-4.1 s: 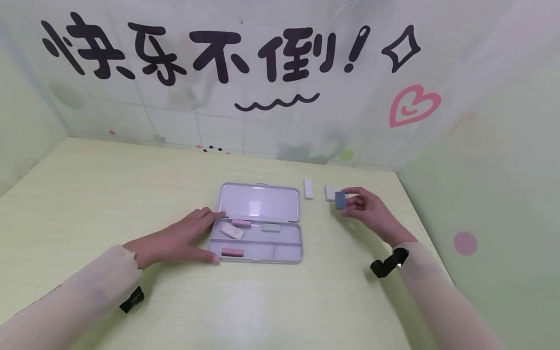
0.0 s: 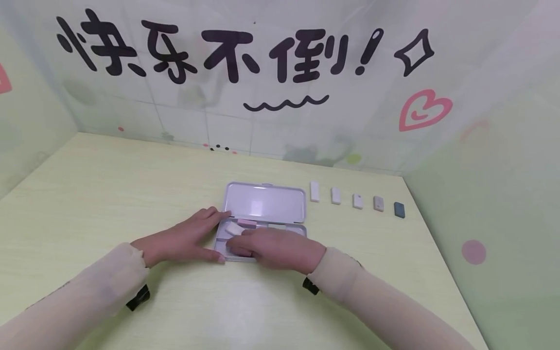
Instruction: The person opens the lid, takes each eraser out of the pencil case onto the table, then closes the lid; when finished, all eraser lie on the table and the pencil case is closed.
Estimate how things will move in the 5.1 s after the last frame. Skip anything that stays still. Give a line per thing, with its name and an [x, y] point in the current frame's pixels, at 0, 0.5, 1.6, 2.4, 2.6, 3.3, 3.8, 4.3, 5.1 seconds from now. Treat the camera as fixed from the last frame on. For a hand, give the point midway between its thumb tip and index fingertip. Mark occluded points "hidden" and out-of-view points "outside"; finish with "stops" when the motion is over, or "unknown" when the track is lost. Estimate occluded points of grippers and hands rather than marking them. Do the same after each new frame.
coral pink eraser: [248, 243] [255, 236] [322, 224] stops
right hand: [240, 255] [256, 240] [325, 226] [327, 227] [327, 227] [302, 230] [281, 237] [275, 236] [276, 236]

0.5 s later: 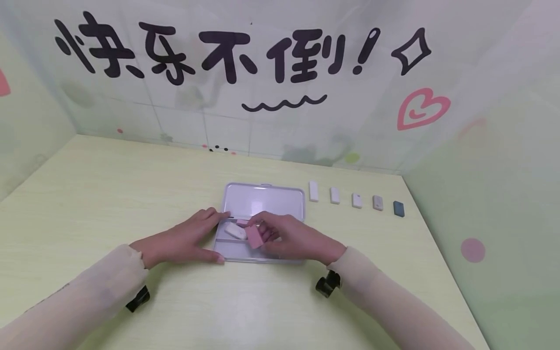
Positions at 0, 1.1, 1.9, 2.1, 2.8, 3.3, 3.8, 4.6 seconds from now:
coral pink eraser: [254, 236] [321, 224] stops
right hand: [255, 240] [325, 226] [326, 227] [326, 227] [301, 230] [280, 237] [274, 236] [275, 236]

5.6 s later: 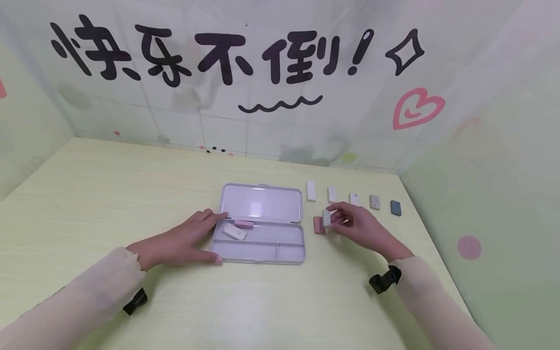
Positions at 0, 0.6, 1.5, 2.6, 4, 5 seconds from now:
gray-green eraser: [326, 218] [339, 225] stops
purple-pink eraser: [243, 225] [243, 225] [243, 225] [244, 225] [245, 225] [276, 223]
right hand: [330, 222] [343, 227] [341, 221] [252, 227] [241, 227] [279, 227]

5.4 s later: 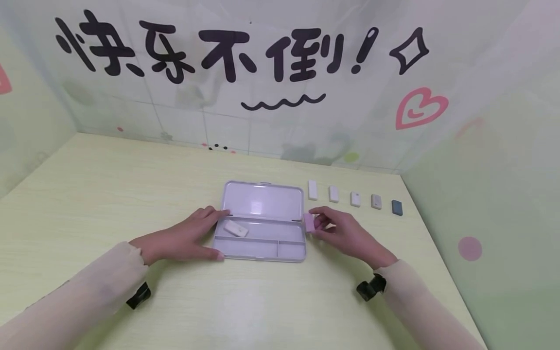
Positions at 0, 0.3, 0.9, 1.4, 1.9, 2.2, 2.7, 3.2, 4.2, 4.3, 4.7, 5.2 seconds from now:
purple-pink eraser: [309, 223] [334, 221] [360, 226] stops
white eraser: [236, 228] [236, 228] [236, 228] [236, 228] [236, 228] [236, 228] [236, 228] [236, 228] [235, 228] [235, 228] [238, 226] [255, 220]
right hand: [313, 225] [338, 224] [363, 230] [367, 234] [365, 230] [355, 222] [311, 214] [245, 226] [232, 225] [233, 225] [239, 227] [257, 223]

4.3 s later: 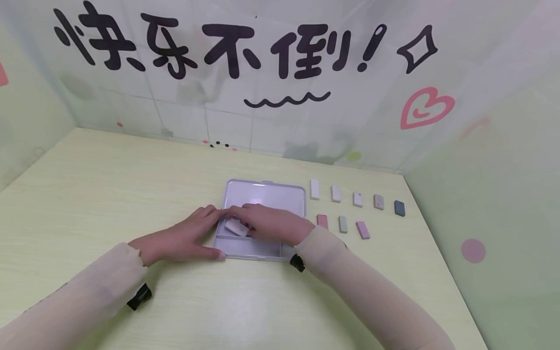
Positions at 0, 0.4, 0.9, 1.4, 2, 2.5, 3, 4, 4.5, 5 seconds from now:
white eraser: [236, 227] [240, 225] [258, 220] [287, 220] [347, 224] [380, 228] [386, 230] stops
right hand: [234, 224] [241, 226] [259, 222] [290, 224] [352, 227] [383, 231] [390, 232] [337, 197] [297, 187] [295, 187]

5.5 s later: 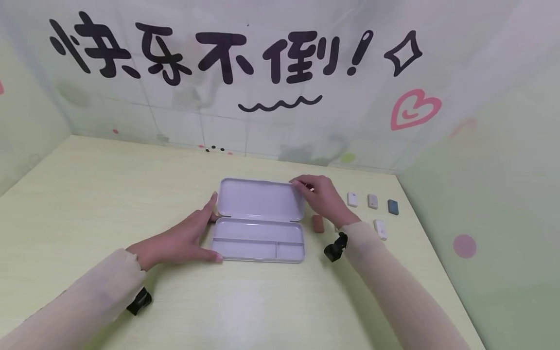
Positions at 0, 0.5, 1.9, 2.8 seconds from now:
lavender pencil case: [260, 221] [259, 225] [258, 239] hidden
left hand: [219, 226] [222, 233] [230, 237] unknown
right hand: [292, 185] [294, 203] [287, 241] unknown

